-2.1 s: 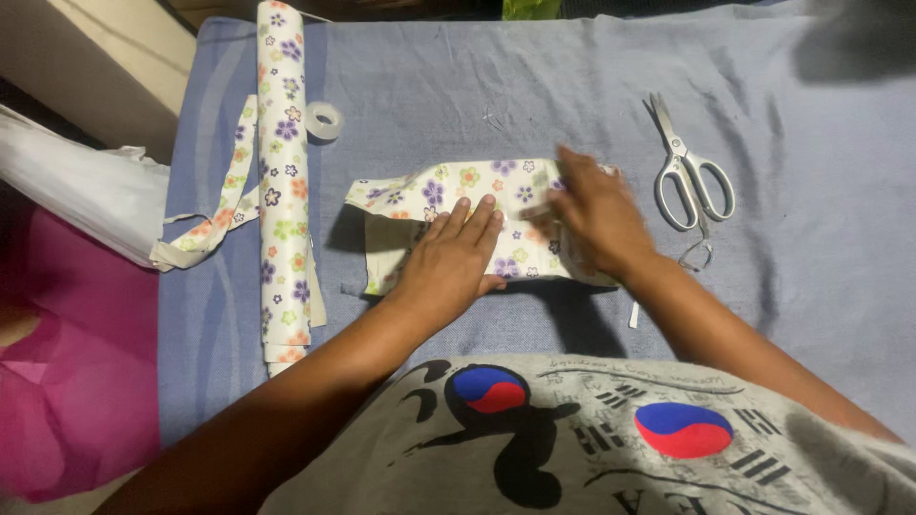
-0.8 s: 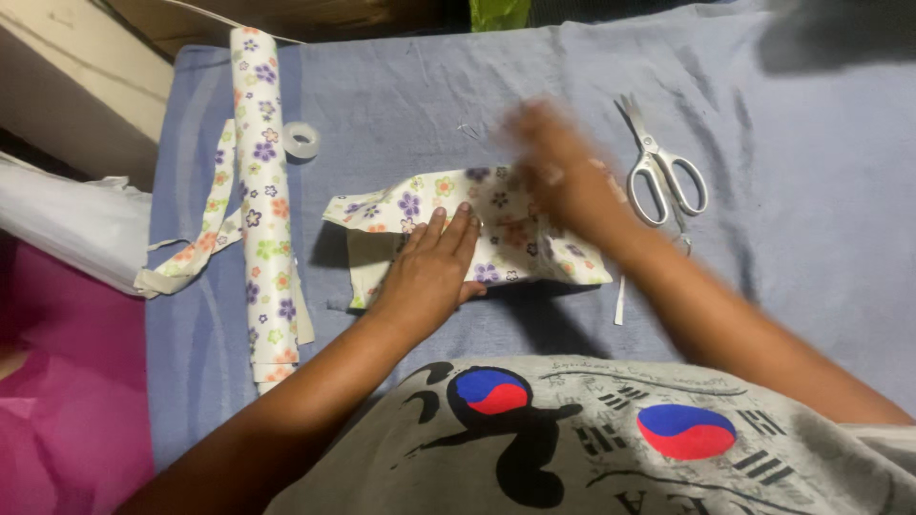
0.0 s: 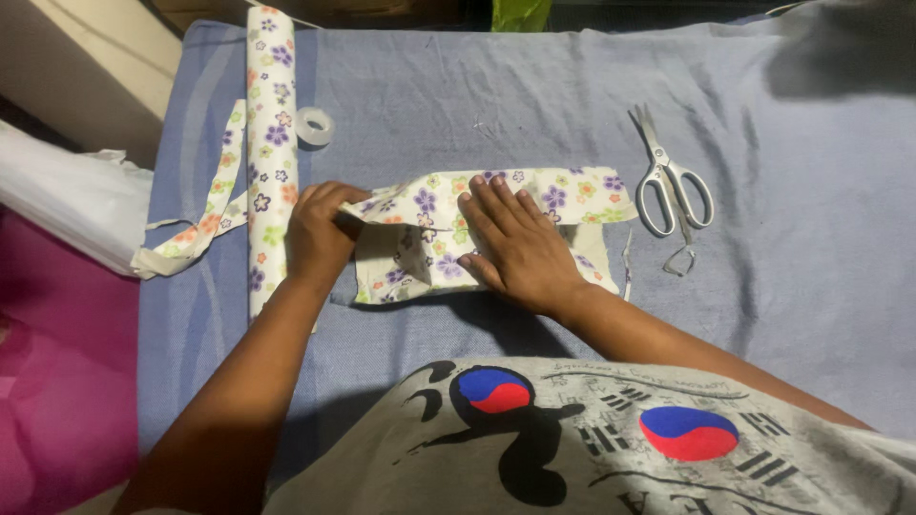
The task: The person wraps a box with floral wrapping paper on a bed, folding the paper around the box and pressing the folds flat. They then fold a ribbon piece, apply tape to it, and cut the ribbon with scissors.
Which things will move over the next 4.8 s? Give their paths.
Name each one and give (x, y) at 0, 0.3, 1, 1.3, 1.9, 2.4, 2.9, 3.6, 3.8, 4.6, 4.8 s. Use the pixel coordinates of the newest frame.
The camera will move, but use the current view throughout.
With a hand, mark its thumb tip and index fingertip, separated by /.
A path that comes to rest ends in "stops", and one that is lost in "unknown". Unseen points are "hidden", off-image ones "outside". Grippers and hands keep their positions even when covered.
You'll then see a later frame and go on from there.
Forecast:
left hand: (352, 221)/(362, 199) (342, 192)/(343, 191) (345, 194)/(355, 189) (336, 191)/(336, 183) (461, 258)/(414, 204) (446, 214)/(410, 169) (446, 226)/(413, 188) (450, 228)/(434, 211) (453, 228)/(436, 211) (452, 231)/(421, 178) (475, 243)/(464, 187)

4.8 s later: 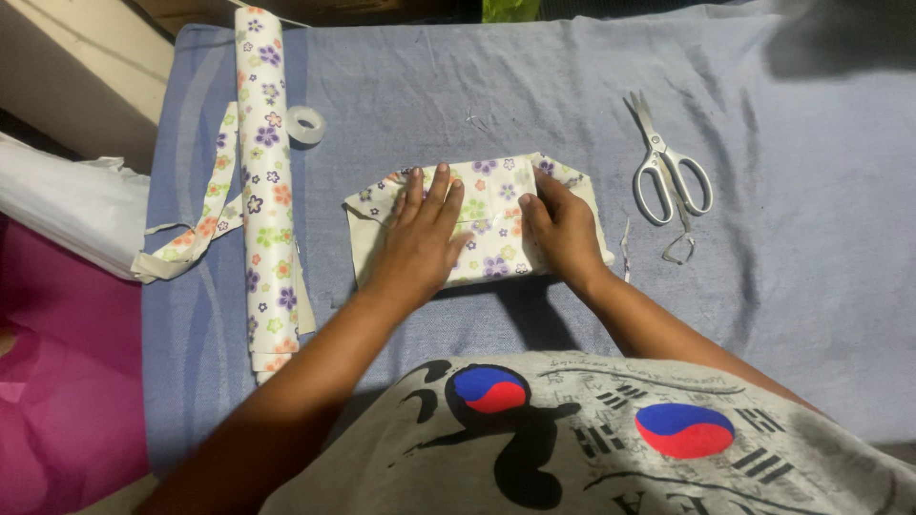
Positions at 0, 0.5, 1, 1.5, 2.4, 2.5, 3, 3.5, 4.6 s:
box wrapped in floral paper: (478, 220) (478, 220) (474, 217) (468, 221) (466, 224) (466, 222) (463, 220) (467, 213) (460, 216)
left hand: (473, 237)/(460, 180) (486, 287)/(456, 186) (481, 285)/(455, 184) (488, 286)/(471, 190) (512, 290)/(522, 180) (512, 290)/(521, 180) (512, 282)/(518, 172) (500, 287)/(535, 195) (504, 290)/(539, 206)
right hand: (526, 199)/(534, 172) (531, 202)/(535, 171) (540, 202)/(533, 202) (526, 208)/(514, 206) (522, 215)/(517, 216) (523, 224)/(524, 237) (517, 207)/(515, 198) (541, 283)/(535, 236) (586, 283)/(566, 262)

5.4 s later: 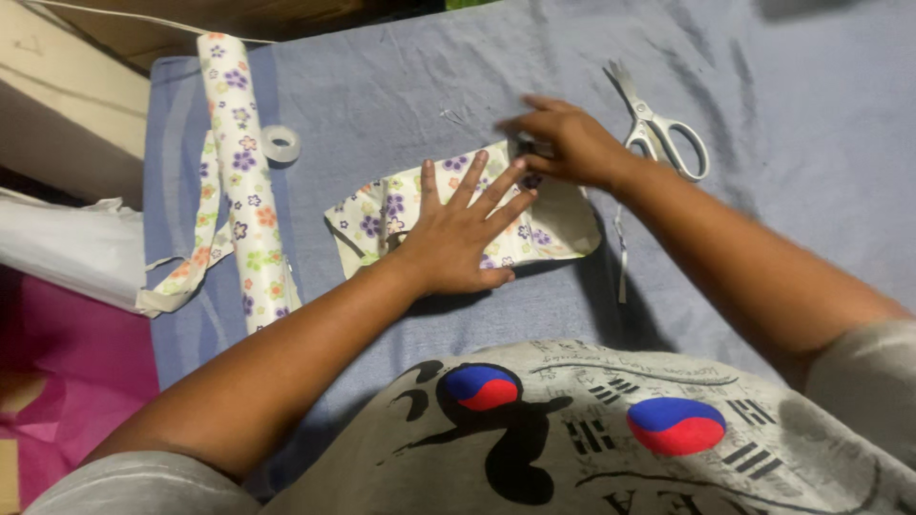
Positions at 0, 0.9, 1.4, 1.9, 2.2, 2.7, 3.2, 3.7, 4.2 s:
right hand: (522, 168)/(501, 128) (555, 153)/(549, 139) (551, 153)/(543, 138) (539, 224)/(531, 205) (536, 225)/(526, 208) (514, 157)/(497, 140) (556, 152)/(551, 137) (567, 157)/(559, 124) (576, 271)/(556, 247)

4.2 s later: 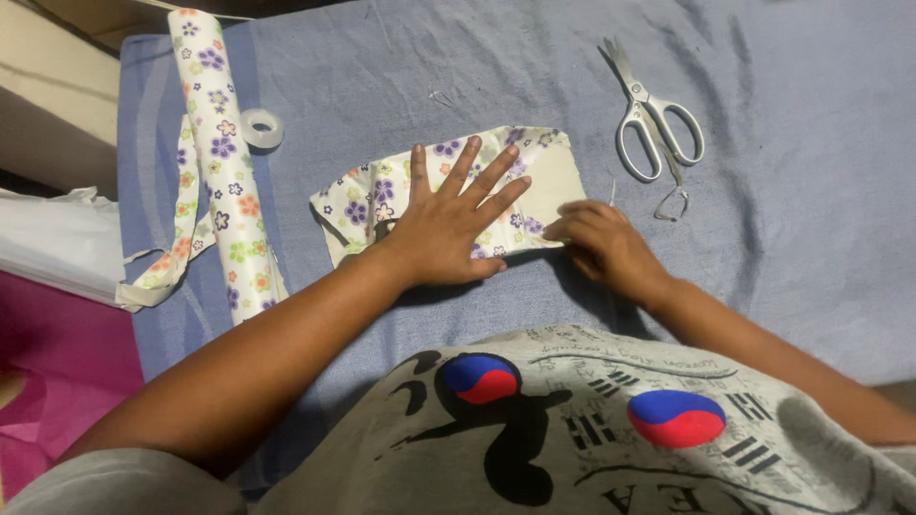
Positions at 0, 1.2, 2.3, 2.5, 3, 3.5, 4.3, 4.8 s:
left hand: (498, 271)/(526, 180) (507, 268)/(520, 184) (512, 268)/(518, 190) (511, 266)/(517, 188) (509, 266)/(520, 185) (511, 266)/(520, 187) (514, 269)/(531, 193) (514, 269)/(526, 206)
right hand: (569, 257)/(549, 233) (525, 216)/(529, 166) (522, 259)/(521, 213) (523, 254)/(521, 208) (521, 254)/(521, 203) (513, 291)/(528, 258) (506, 304)/(525, 250) (549, 239)/(537, 203)

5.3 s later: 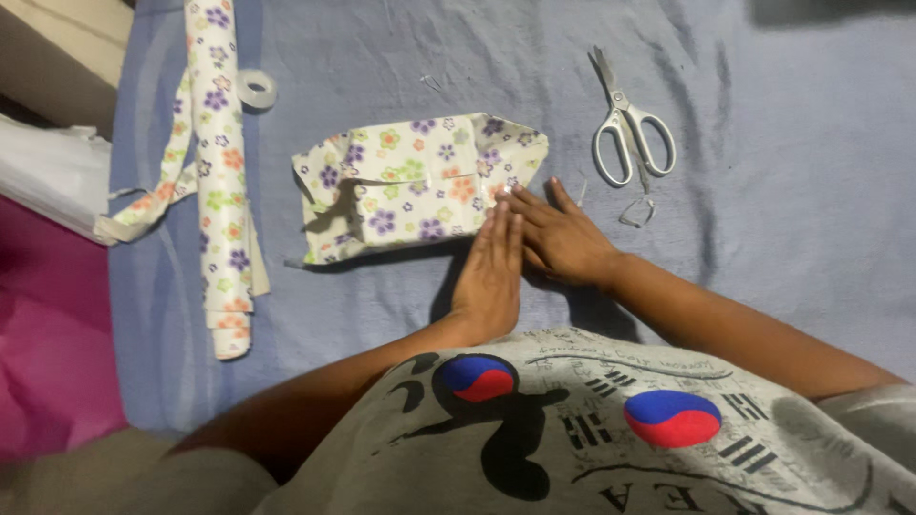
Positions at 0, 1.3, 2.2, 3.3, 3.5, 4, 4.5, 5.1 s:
box wrapped in floral paper: (415, 182) (390, 133) (385, 136) stops
left hand: (509, 277)/(512, 222) (476, 265)/(448, 212) (497, 234)/(468, 183) (484, 240)/(470, 210) (467, 243)/(464, 217) (464, 244)/(464, 202) (463, 243)/(464, 206) (470, 243)/(462, 182)
right hand: (521, 253)/(502, 209) (477, 255)/(473, 201) (503, 183)/(490, 142) (467, 141)/(482, 136) (472, 169)/(476, 140) (474, 205)/(467, 169) (469, 183)/(473, 149) (470, 214)/(469, 169)

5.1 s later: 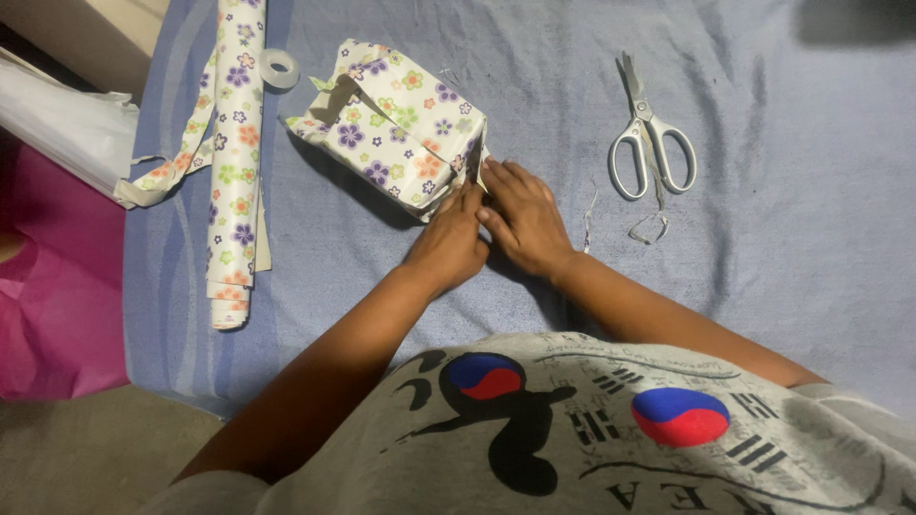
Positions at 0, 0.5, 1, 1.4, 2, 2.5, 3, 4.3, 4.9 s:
left hand: (478, 242)/(477, 180) (477, 235)/(483, 164) (479, 241)/(481, 173) (485, 252)/(487, 178) (483, 251)/(489, 186) (465, 199)/(474, 159) (450, 151)/(456, 89) (465, 157)/(450, 79) (472, 176)/(486, 108)
right hand: (480, 213)/(485, 167) (481, 225)/(483, 175) (503, 246)/(498, 197) (524, 221)/(515, 195) (513, 211)/(502, 182) (500, 201)/(489, 175) (468, 215)/(472, 168) (465, 197)/(481, 142) (455, 232)/(473, 172)

